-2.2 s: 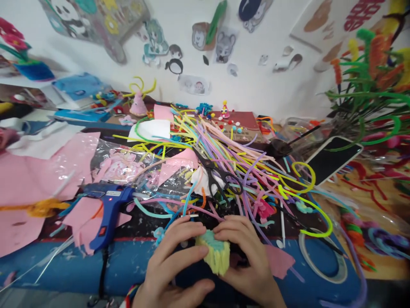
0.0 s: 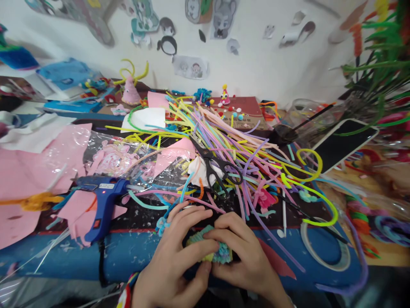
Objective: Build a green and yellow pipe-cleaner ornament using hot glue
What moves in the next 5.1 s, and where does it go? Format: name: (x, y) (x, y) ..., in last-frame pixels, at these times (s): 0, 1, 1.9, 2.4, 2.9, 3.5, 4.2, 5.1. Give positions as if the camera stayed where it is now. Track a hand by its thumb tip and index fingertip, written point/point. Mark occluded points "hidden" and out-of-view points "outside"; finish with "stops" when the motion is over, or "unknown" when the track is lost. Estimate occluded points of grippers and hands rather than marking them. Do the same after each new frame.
green and yellow pipe-cleaner ornament: (211, 246) (210, 247) (211, 246) (211, 246) (211, 250) (212, 252) (208, 250) (211, 257)
left hand: (196, 257)/(220, 249) (198, 252)/(213, 242) (194, 250)/(209, 242) (201, 256)/(214, 241) (206, 284)/(210, 238) (206, 281)/(210, 241) (202, 264)/(209, 249) (211, 266)/(215, 258)
right hand: (206, 252)/(204, 242) (214, 249)/(216, 247) (220, 253)/(221, 250) (213, 253)/(220, 250) (220, 257)/(223, 252) (221, 258)/(226, 254) (212, 251)/(215, 247) (210, 248)/(209, 246)

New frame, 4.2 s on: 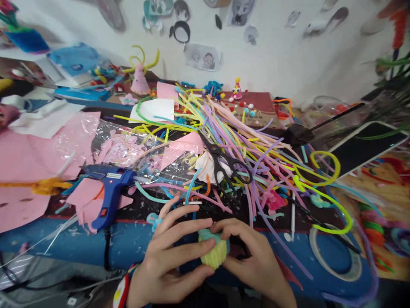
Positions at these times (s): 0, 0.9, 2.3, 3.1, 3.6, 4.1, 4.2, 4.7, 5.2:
green and yellow pipe-cleaner ornament: (214, 248) (217, 255) (219, 258) (219, 257) (222, 257) (221, 257) (219, 254) (216, 250) (212, 249)
left hand: (207, 261)/(216, 248) (217, 264)/(222, 257) (209, 264)/(214, 260) (202, 260)/(215, 255) (201, 258)/(212, 254) (204, 263)/(212, 252) (209, 271)/(212, 253) (212, 261)/(217, 252) (208, 268)/(217, 260)

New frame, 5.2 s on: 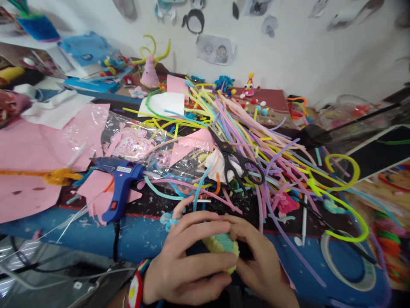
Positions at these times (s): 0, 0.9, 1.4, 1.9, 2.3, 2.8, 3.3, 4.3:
green and yellow pipe-cleaner ornament: (224, 249) (226, 235) (234, 227) (213, 250) (214, 260) (211, 289) (205, 282) (212, 286)
left hand: (221, 268)/(231, 262) (220, 240)/(224, 244) (201, 260)/(203, 251) (201, 251)/(211, 245) (200, 268)/(210, 253) (185, 300)/outside (184, 284)/(198, 300) outside/(215, 281)
right hand: (222, 245)/(224, 242) (221, 244)/(225, 231) (235, 234)/(240, 228) (223, 253)/(221, 244) (222, 267)/(225, 246) (210, 290)/(216, 277) (213, 286)/(213, 281) (218, 287)/(225, 257)

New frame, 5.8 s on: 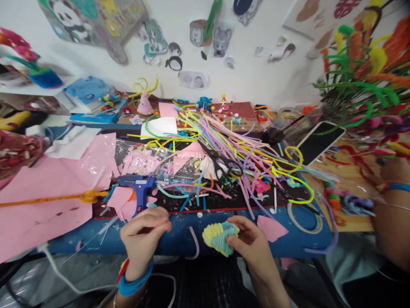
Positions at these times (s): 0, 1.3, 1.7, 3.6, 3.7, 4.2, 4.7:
green and yellow pipe-cleaner ornament: (220, 237) (228, 225) (225, 231) (229, 249) (250, 245) (246, 234) (239, 246)
left hand: (169, 221)/(167, 225) (196, 218)/(188, 227) (201, 231)/(201, 217) (200, 259)/(225, 220) (211, 253)/(224, 218) (221, 242)/(231, 234) (223, 255)/(217, 252)
right hand: (225, 237)/(228, 221) (229, 231)/(238, 218) (234, 239)/(241, 235) (248, 258)/(258, 251) (253, 242)/(256, 238) (238, 241)/(234, 220) (237, 252)/(235, 235)

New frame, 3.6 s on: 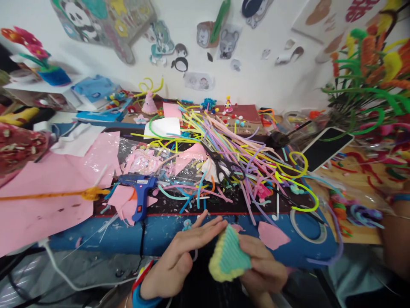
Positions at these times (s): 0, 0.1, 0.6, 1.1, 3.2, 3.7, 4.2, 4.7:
green and yellow pipe-cleaner ornament: (228, 256) (251, 253) (246, 240) (240, 253) (227, 222) (233, 225) (220, 212) (218, 216)
small light blue pipe-cleaner bow: (187, 225) (187, 225) (187, 225) hidden hidden hidden (165, 260) hidden
left hand: (198, 265)/(225, 226) (209, 260)/(225, 223) (221, 249)/(232, 241) (223, 263)/(216, 258) unknown
right hand: (248, 266)/(258, 260) (253, 250)/(257, 246) (238, 247)/(235, 225) (237, 260)/(235, 241) (239, 230)/(238, 234) (241, 233)/(244, 239) (225, 225)/(229, 224) (303, 233)/(274, 223)

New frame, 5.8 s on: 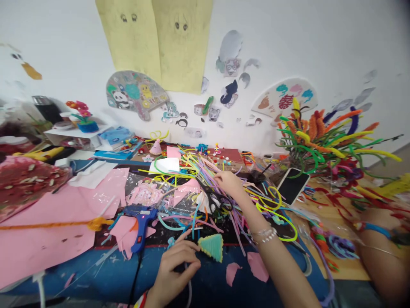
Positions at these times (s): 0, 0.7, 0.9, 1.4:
pale yellow pipe cleaner: hidden (195, 150) (214, 99) (200, 296)
left hand: (199, 260)/(199, 267) (194, 256)/(194, 271) (194, 257)/(194, 272) (192, 292)/(200, 303)
right hand: (212, 178)/(213, 174) (188, 136)/(191, 133) (212, 94)/(209, 87) (197, 290)/(210, 292)

